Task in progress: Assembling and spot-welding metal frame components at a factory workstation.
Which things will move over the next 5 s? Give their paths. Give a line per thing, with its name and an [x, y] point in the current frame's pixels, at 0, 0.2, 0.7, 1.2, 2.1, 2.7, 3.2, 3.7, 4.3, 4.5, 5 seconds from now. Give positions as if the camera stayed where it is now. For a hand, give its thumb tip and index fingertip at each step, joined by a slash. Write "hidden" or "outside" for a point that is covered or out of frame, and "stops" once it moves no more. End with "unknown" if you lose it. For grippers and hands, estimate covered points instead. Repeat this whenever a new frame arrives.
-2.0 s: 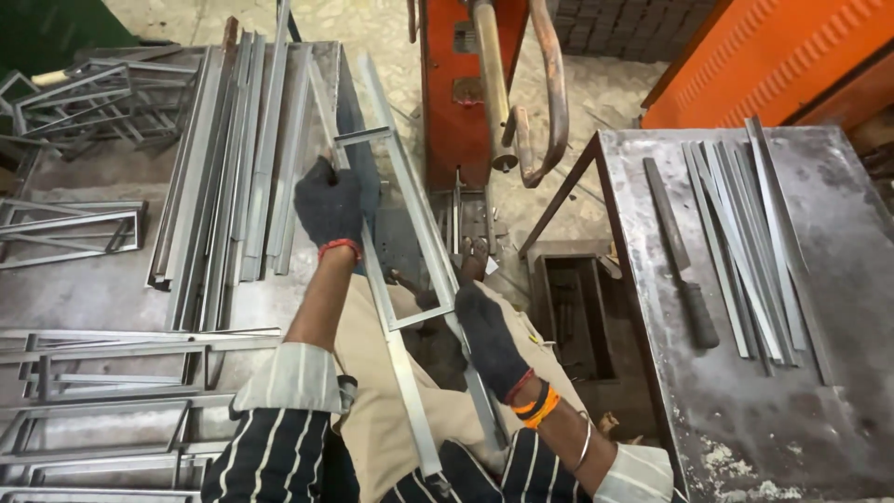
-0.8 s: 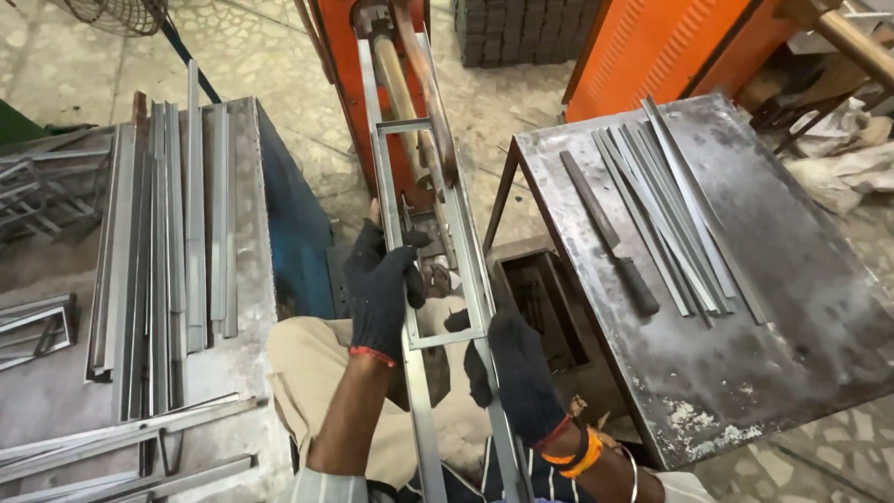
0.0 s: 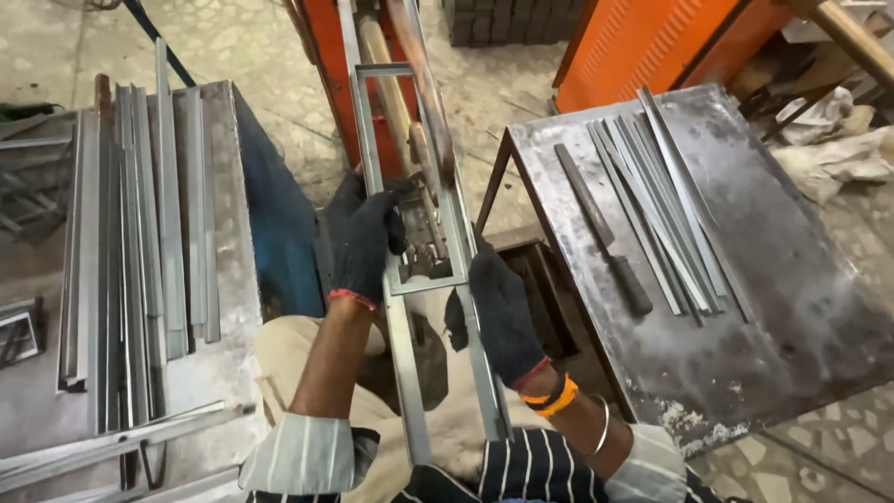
flat metal gauge plate with rod: [462, 217] [467, 245] hidden hidden hidden [287, 310] [290, 469] [288, 418] [337, 306] [362, 311] [346, 315]
ladder-shaped metal frame: [408, 182] [412, 205] [411, 156] [422, 205] [412, 291] [233, 328] outside outside hidden hidden hidden
left hand: [392, 193]/[398, 172] [405, 209]/[410, 197] [397, 152]/[394, 145] [402, 206]/[407, 187] [385, 307]/[380, 259] [230, 344]/[171, 320] outside outside [219, 353]/[204, 355] [213, 340]/[201, 340] [206, 335]/[190, 328]
right hand: [484, 264]/[455, 249] [483, 273]/[462, 252] [465, 220]/[459, 224] [478, 296]/[475, 264] [440, 414]/[435, 367] [334, 373]/[341, 356] [310, 482]/[353, 490] [309, 426]/[330, 447] [350, 338]/[346, 324] [369, 340]/[366, 328] [356, 344]/[352, 333]

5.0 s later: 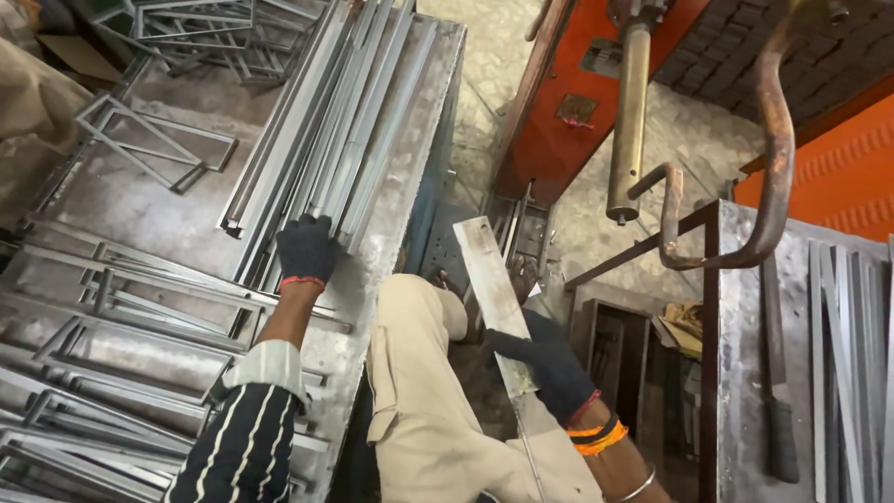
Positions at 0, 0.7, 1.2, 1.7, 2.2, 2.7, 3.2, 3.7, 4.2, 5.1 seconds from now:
flat metal gauge plate with rod: [494, 305] [486, 326] [494, 333] [507, 291] [528, 233] [550, 237] [482, 256] [477, 282] [499, 272] [537, 278]
long metal angle strip: [339, 147] [348, 167] [341, 251] [447, 194] [525, 131] [530, 236] [469, 285] [479, 325] [498, 309] [530, 293]
rectangular metal frame with rail: [175, 286] [175, 286] [175, 286] [175, 286] [175, 286] [175, 286] [175, 286] [190, 298] [212, 264] [467, 243]
left hand: [337, 243]/[327, 230] [325, 270]/[325, 268] [320, 312]/[352, 298] [474, 268]/[471, 263] [496, 293]/[500, 280] [490, 222]/[514, 219] [447, 202]/[467, 208] [239, 299]/[242, 285] [239, 251]/[248, 245] [462, 178]/[465, 144]
right hand: [495, 338]/[488, 323] [487, 359]/[480, 343] [495, 370]/[490, 354] [499, 328]/[497, 311] [511, 274]/[531, 262] [535, 269]/[557, 246] [511, 309]/[475, 321] [520, 323]/[475, 354] [549, 316]/[492, 348] [547, 342]/[531, 352]

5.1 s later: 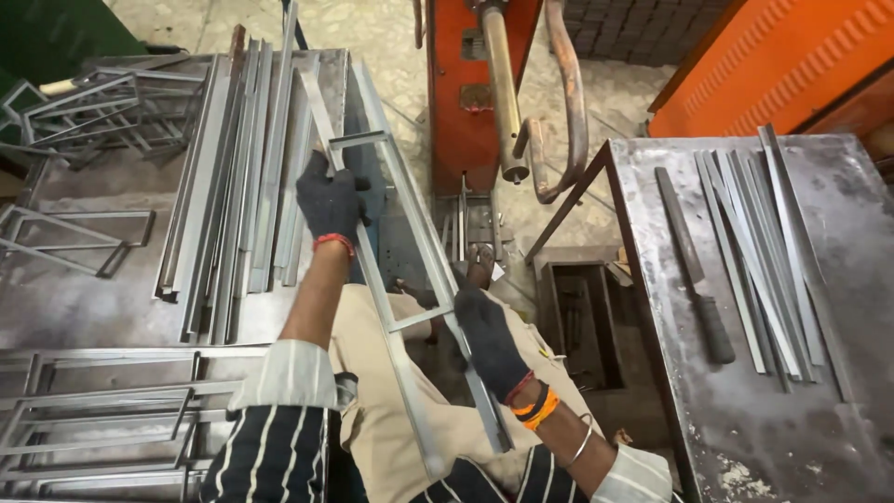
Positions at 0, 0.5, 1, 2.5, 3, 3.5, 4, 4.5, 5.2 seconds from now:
flat metal gauge plate with rod: [439, 245] [504, 238] [575, 267] hidden hidden hidden [492, 246] [356, 426] [381, 287]
long metal angle strip: [429, 258] [490, 259] [563, 265] [548, 166] [553, 227] [533, 288] [478, 268] [180, 405] hidden
rectangular metal frame with rail: [380, 235] [485, 247] [607, 260] [553, 125] [568, 213] [540, 300] [467, 288] [97, 463] hidden
left hand: [345, 175]/[340, 144] [439, 250]/[421, 208] [495, 254]/[474, 194] [502, 151]/[504, 147] [493, 232]/[501, 218] [466, 302]/[472, 274] [426, 275]/[431, 261] [147, 433]/[139, 442] [192, 413]/[168, 409]
right hand: [461, 298]/[454, 313] [532, 316]/[506, 305] [590, 324]/[526, 322] [561, 214]/[546, 226] [551, 307]/[556, 272] [505, 399]/[510, 346] [460, 306]/[463, 303] [382, 437]/[421, 437] [395, 339]/[380, 324]

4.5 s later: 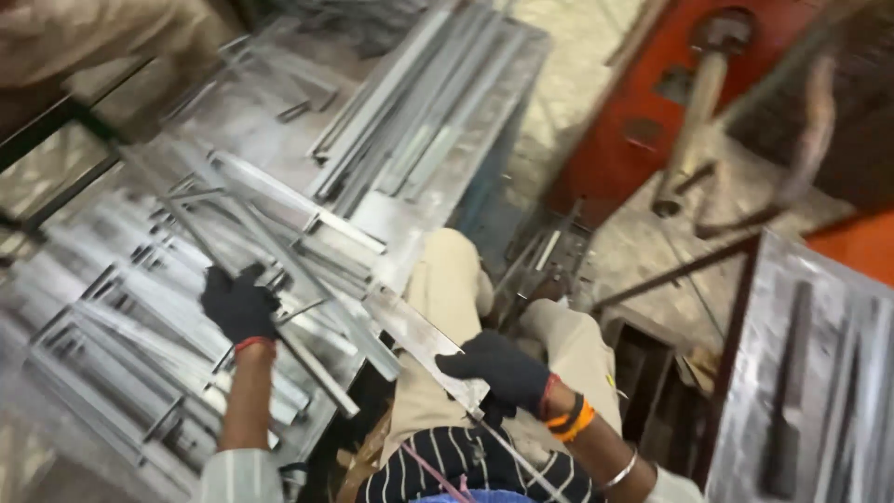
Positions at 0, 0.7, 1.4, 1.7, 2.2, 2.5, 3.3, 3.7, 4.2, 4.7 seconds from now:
flat metal gauge plate with rod: [423, 345] [505, 241] [537, 260] [535, 254] [538, 248] [541, 210] [502, 211] [433, 239] [436, 255] [443, 248]
long metal angle strip: hidden hidden [418, 109] [416, 141] [480, 166] [528, 108] [479, 230] [424, 265] [438, 280] [445, 278]
left hand: [256, 266]/[248, 269] [284, 272]/[271, 259] [406, 216]/[399, 194] [395, 232]/[389, 209] [489, 190]/[491, 199] [509, 207]/[512, 224] [478, 177]/[492, 185] [396, 194]/[419, 207] [276, 282]/[261, 285] [256, 290]/[207, 312]
right hand: [442, 365]/[470, 386] [497, 289]/[485, 273] [528, 291]/[529, 269] [523, 285]/[524, 267] [535, 267]/[530, 263] [528, 241]/[541, 243] [501, 262]/[513, 241] [474, 283]/[427, 313] [484, 288]/[445, 328] [486, 284]/[450, 323]

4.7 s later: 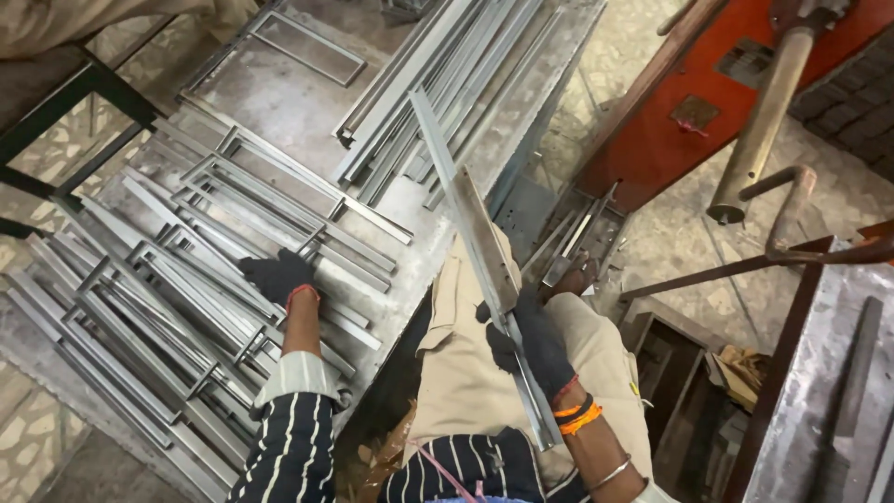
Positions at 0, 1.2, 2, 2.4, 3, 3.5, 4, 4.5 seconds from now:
flat metal gauge plate with rod: [485, 240] [494, 234] [517, 224] [528, 229] [561, 232] [617, 225] [714, 272] [805, 365]
long metal angle strip: [483, 272] [492, 267] [515, 260] [525, 263] [551, 256] [600, 248] [693, 286] [790, 360]
rectangular metal frame with rail: [251, 272] [251, 217] [278, 175] [288, 166] [408, 106] [571, 191] [689, 247] [785, 304]
left hand: [284, 252]/[235, 270] [281, 203]/[257, 212] [305, 160]/[267, 170] [320, 175]/[312, 159] [426, 61]/[436, 6] [564, 136]/[570, 92] [654, 252]/[655, 183] [712, 297]/[732, 220]
right hand: [528, 284]/[483, 320] [538, 281]/[490, 315] [558, 272]/[508, 304] [567, 282]/[542, 302] [584, 300]/[557, 319] [614, 301]/[584, 316] [681, 377]/[643, 379] [785, 436]/[692, 404]

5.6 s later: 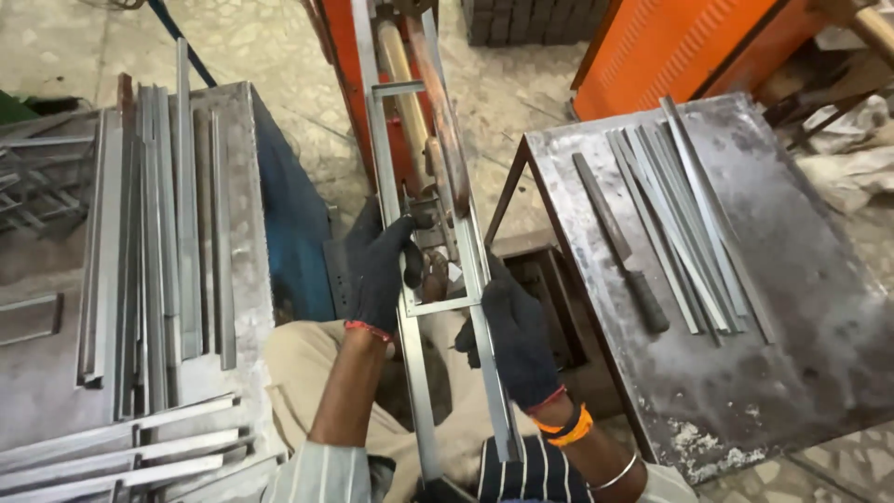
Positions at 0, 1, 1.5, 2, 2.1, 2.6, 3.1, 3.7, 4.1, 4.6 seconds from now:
flat metal gauge plate with rod: [478, 238] hidden hidden hidden [404, 270] [298, 491] [262, 417] [358, 312] [367, 310] [371, 319]
long metal angle strip: [465, 231] [470, 239] [466, 304] [440, 298] [393, 298] outside outside hidden hidden hidden
rectangular metal frame with rail: [416, 198] [422, 209] [421, 297] [393, 291] [347, 288] outside outside hidden hidden hidden
left hand: [410, 214]/[416, 205] [409, 226]/[413, 219] [405, 321]/[410, 298] [385, 313]/[396, 314] [346, 312]/[357, 305] outside outside [241, 335]/[224, 336] [253, 338]/[255, 341] [255, 353]/[258, 359]
right hand: [491, 287]/[476, 257] [485, 301]/[473, 267] [466, 426]/[463, 356] [439, 372]/[431, 332] [406, 351]/[397, 333] [331, 486]/[363, 471] [292, 422]/[312, 440] [367, 343]/[359, 320] [374, 341]/[369, 327] [377, 350]/[373, 338]

